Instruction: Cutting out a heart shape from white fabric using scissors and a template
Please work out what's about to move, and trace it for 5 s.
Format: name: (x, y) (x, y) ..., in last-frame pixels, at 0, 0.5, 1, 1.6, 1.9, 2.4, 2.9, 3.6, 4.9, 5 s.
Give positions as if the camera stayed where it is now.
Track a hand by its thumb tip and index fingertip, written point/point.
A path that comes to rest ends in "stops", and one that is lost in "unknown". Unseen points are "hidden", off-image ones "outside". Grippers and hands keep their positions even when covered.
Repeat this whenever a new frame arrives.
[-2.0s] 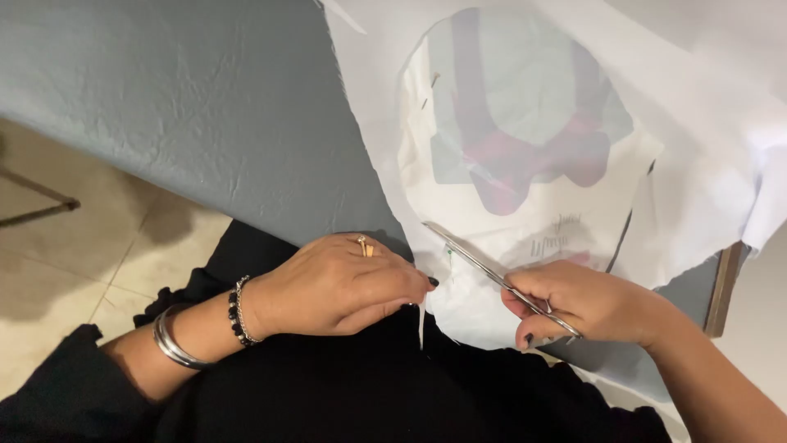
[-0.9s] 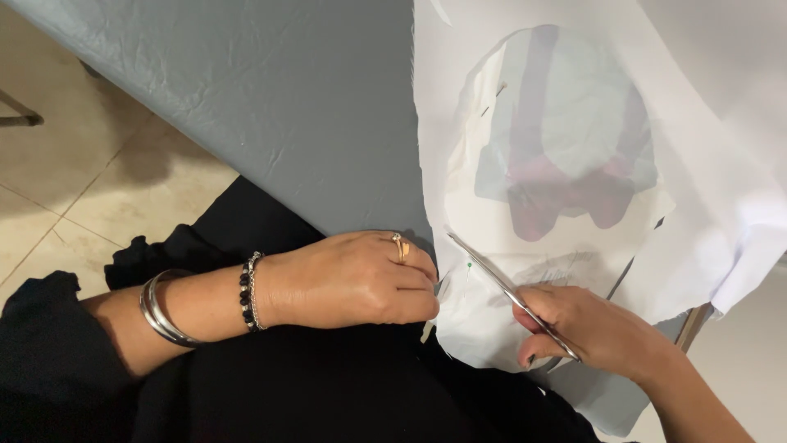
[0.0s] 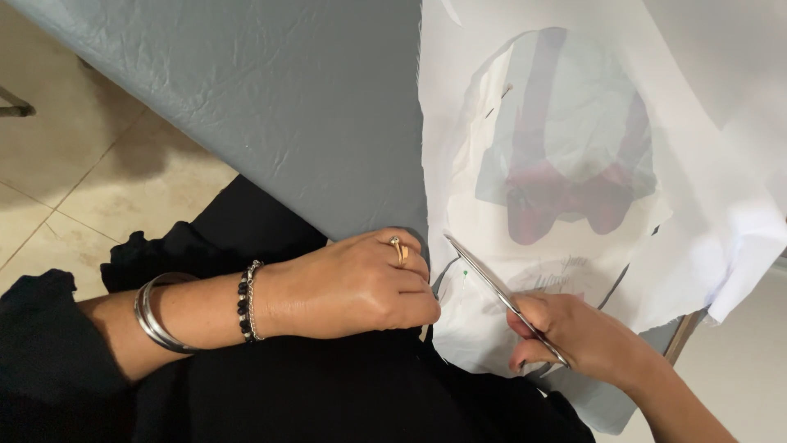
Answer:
metal scissors: (502, 295) (483, 298) (480, 294) (460, 284) (457, 284) (450, 283) (444, 272) (432, 269) (421, 328) (439, 343)
white fabric sheet: (664, 105) (703, 97) (709, 92) (730, 98) (738, 99) (745, 100) (762, 110) (772, 99) (777, 132) (775, 136)
printed heart-shaped template: (547, 221) (555, 223) (554, 219) (562, 224) (566, 228) (568, 228) (570, 238) (570, 236) (583, 248) (581, 248)
left hand: (428, 294)/(409, 309) (430, 304)/(431, 328) (430, 325)/(430, 331) (432, 317)/(435, 330) (431, 310)/(436, 329) (431, 323)/(437, 331) (430, 328)/(436, 337) (431, 328)/(430, 338) (417, 249)/(428, 213) (419, 242)/(439, 218)
right hand: (506, 350)/(541, 337) (492, 368)/(512, 350) (487, 369)/(506, 348) (469, 362)/(494, 350) (463, 363)/(484, 360) (449, 362)/(465, 361) (438, 350)/(445, 357) (421, 347)/(422, 354) (399, 409)/(427, 409) (430, 433)/(438, 433)

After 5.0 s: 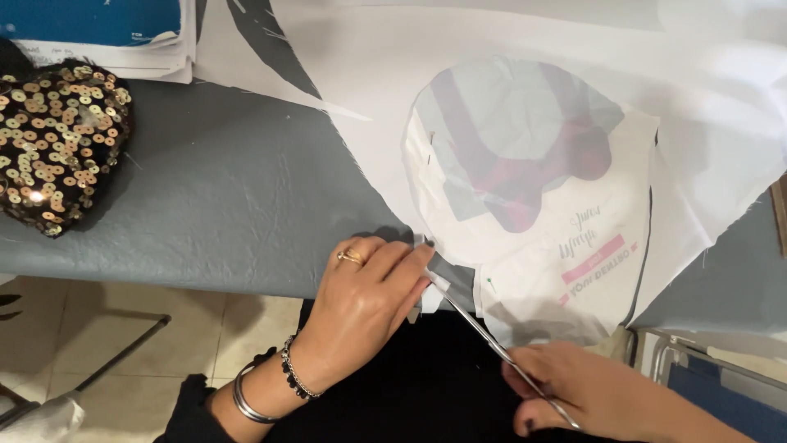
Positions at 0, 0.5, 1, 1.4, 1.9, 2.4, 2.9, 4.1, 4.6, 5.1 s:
metal scissors: (487, 337) (485, 311) (453, 278) (448, 272) (447, 274) (445, 274) (440, 258) (425, 244) (419, 234) (417, 228)
white fabric sheet: (609, 71) (623, 81) (611, 74) (600, 70) (601, 69) (597, 66) (602, 56) (582, 56) stops
printed heart-shaped template: (539, 217) (542, 221) (538, 221) (535, 220) (535, 220) (534, 220) (533, 218) (526, 219) stops
left hand: (425, 275)/(428, 252) (427, 266)/(426, 267) (434, 269)/(425, 269) (430, 266)/(423, 268) (428, 265)/(420, 267) (423, 266)/(419, 268) (420, 269)/(420, 272) (404, 268)/(407, 274) (400, 270)/(404, 271) (398, 269)/(404, 266)
right hand: (507, 408)/(526, 408) (509, 375)/(530, 378) (460, 337)/(473, 340) (456, 335)/(471, 337) (449, 335)/(465, 338) (445, 334)/(465, 340) (440, 309)/(454, 322) (421, 286)/(443, 321) (418, 270)/(435, 308) (416, 261)/(430, 300)

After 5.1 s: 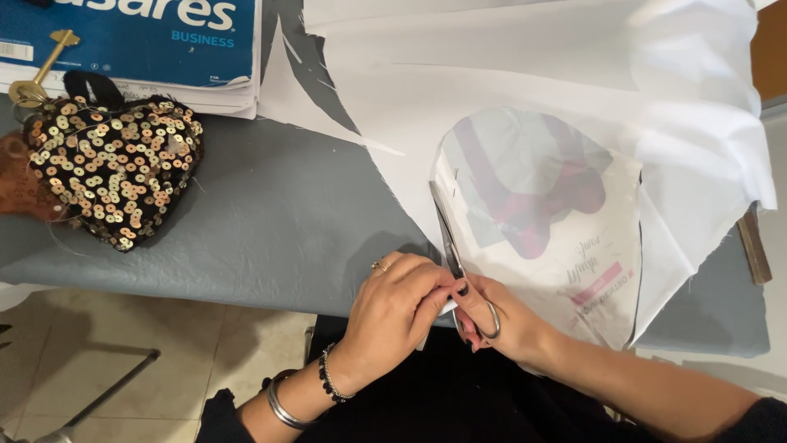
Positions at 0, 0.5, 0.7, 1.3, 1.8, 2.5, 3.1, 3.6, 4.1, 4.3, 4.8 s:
metal scissors: (453, 252) (447, 240) (446, 237) (458, 260) (698, 333) (662, 330) outside outside (775, 283) (724, 338) (663, 366)
white fabric sheet: (596, 108) (598, 106) (599, 105) (649, 122) (687, 147) (692, 140) (606, 106) outside outside (758, 199) (759, 197)
printed heart-shaped template: (546, 244) (546, 243) (546, 242) (570, 256) (599, 266) (584, 256) (494, 236) (695, 283) (605, 264) (596, 265) (586, 257)
left hand: (447, 286)/(449, 284) (436, 285)/(437, 289) (436, 285)/(437, 287) (442, 280)/(440, 289) (466, 237)/(484, 200) (441, 194)/(424, 154) (325, 79)/(318, 72) (580, 163)/(533, 184) (645, 390)/(641, 369) (614, 380)/(621, 367) (634, 376)/(635, 370)
right hand: (455, 281)/(463, 319) (454, 254)/(449, 300) (452, 252)/(453, 304) (480, 266)/(471, 329) (722, 406)/(679, 371) (663, 388)/(643, 360) outside/(732, 363) (756, 316)/(761, 309) (720, 308)/(739, 296) (676, 349)/(715, 339) (657, 357)/(662, 344)

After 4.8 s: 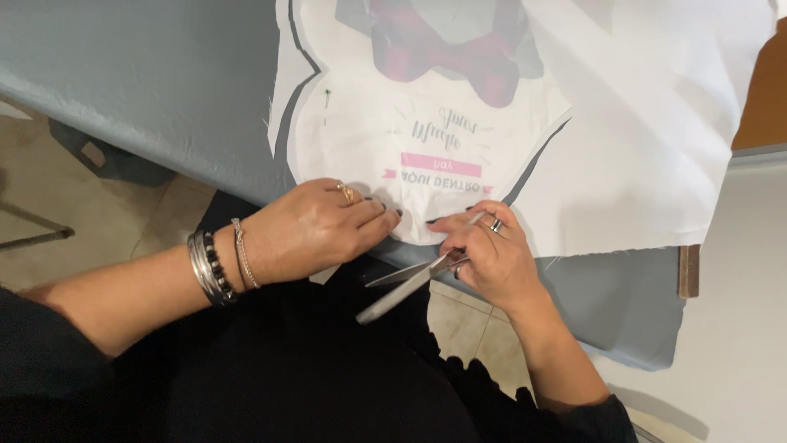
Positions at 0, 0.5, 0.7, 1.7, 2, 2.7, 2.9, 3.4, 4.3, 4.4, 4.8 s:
metal scissors: (433, 268) (443, 269) (441, 270) outside outside outside (502, 105) (472, 189) (414, 259) (445, 253) (415, 179)
white fabric sheet: (615, 80) (657, 2) outside (565, 44) (552, 46) outside outside (541, 29) (545, 67) (543, 63) (533, 58)
printed heart-shaped template: (416, 86) (436, 86) (420, 91) (347, 100) (346, 113) outside outside outside outside outside outside
left hand: (376, 220)/(384, 218) (364, 238)/(358, 222) (330, 230)/(333, 241) (219, 51)/outside (219, 44)/outside outside outside outside (386, 127)/(401, 83) (384, 79)/(400, 82) (392, 87)/(413, 87)
right hand: (431, 252)/(447, 249) (453, 231)/(458, 238) (450, 231)/(458, 239) outside outside outside (486, 144)/(509, 119) (519, 222)/(502, 195) (419, 272)/(433, 249) (430, 262)/(443, 244) (402, 190)/(395, 237)

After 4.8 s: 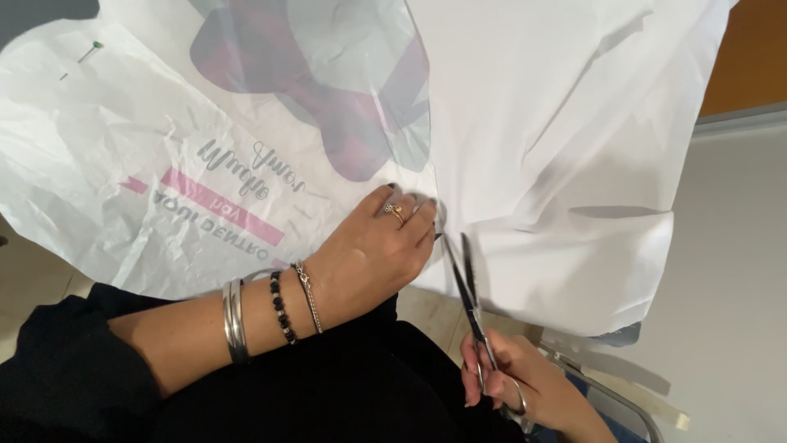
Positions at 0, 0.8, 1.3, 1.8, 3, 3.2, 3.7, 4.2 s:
metal scissors: (475, 320) (460, 300) (466, 292) (463, 295) (462, 288) (463, 301) (519, 123) outside
white fabric sheet: (535, 123) (535, 123) (535, 123) (518, 122) (539, 95) (535, 73) outside outside
printed heart-shaped template: (228, 117) (228, 117) (246, 118) (256, 112) (245, 119) (242, 121) (246, 123) (257, 121)
left hand: (411, 233)/(429, 219) (404, 248)/(423, 224) (214, 313)/(243, 265) (191, 233)/(188, 178) (230, 265)/(220, 231) (234, 269)/(226, 226) (27, 191)/(45, 179) (19, 116)/(17, 69)
right hand: (487, 373)/(475, 372) (463, 348)/(452, 354) (470, 340)/(454, 342) (469, 350)/(451, 349) (457, 331)/(452, 343) (448, 344)/(451, 366) (470, 184)/(484, 121) outside

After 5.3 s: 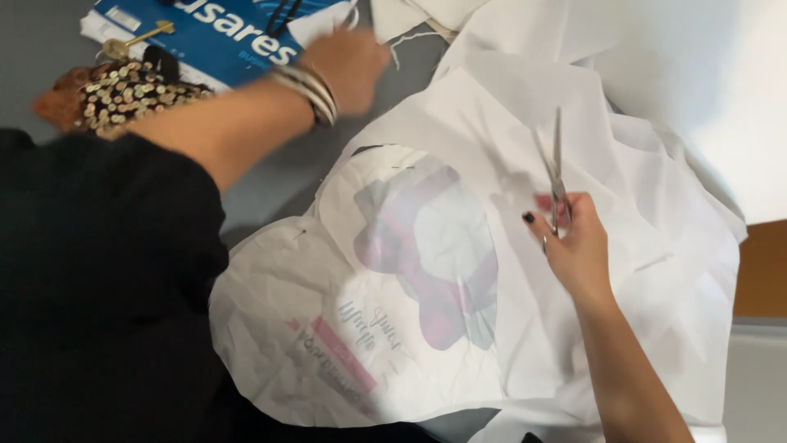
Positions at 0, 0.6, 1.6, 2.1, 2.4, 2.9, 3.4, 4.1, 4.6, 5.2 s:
metal scissors: (557, 187) (596, 163) (520, 370) outside outside (591, 437) outside outside outside outside
white fabric sheet: (566, 221) (568, 237) (589, 329) (579, 331) stops
printed heart-shaped template: (363, 285) (364, 285) (377, 302) (371, 314) (371, 314) (371, 314) (361, 288) stops
triangular white fabric scrap: (320, 25) (312, 54) hidden hidden hidden hidden hidden hidden hidden hidden
left hand: (364, 76)/(376, 64) (383, 111)/(378, 113) (287, 425)/(333, 417) (268, 416)/(321, 408) (328, 434)/(364, 390) (371, 394)/(381, 355) (484, 402)/(491, 383) (498, 385)/(482, 378) (482, 372)/(470, 380) (475, 370)/(464, 382)
right hand: (531, 215)/(558, 217) (587, 190)/(594, 191) (507, 404)/(536, 405) outside outside outside outside outside outside outside

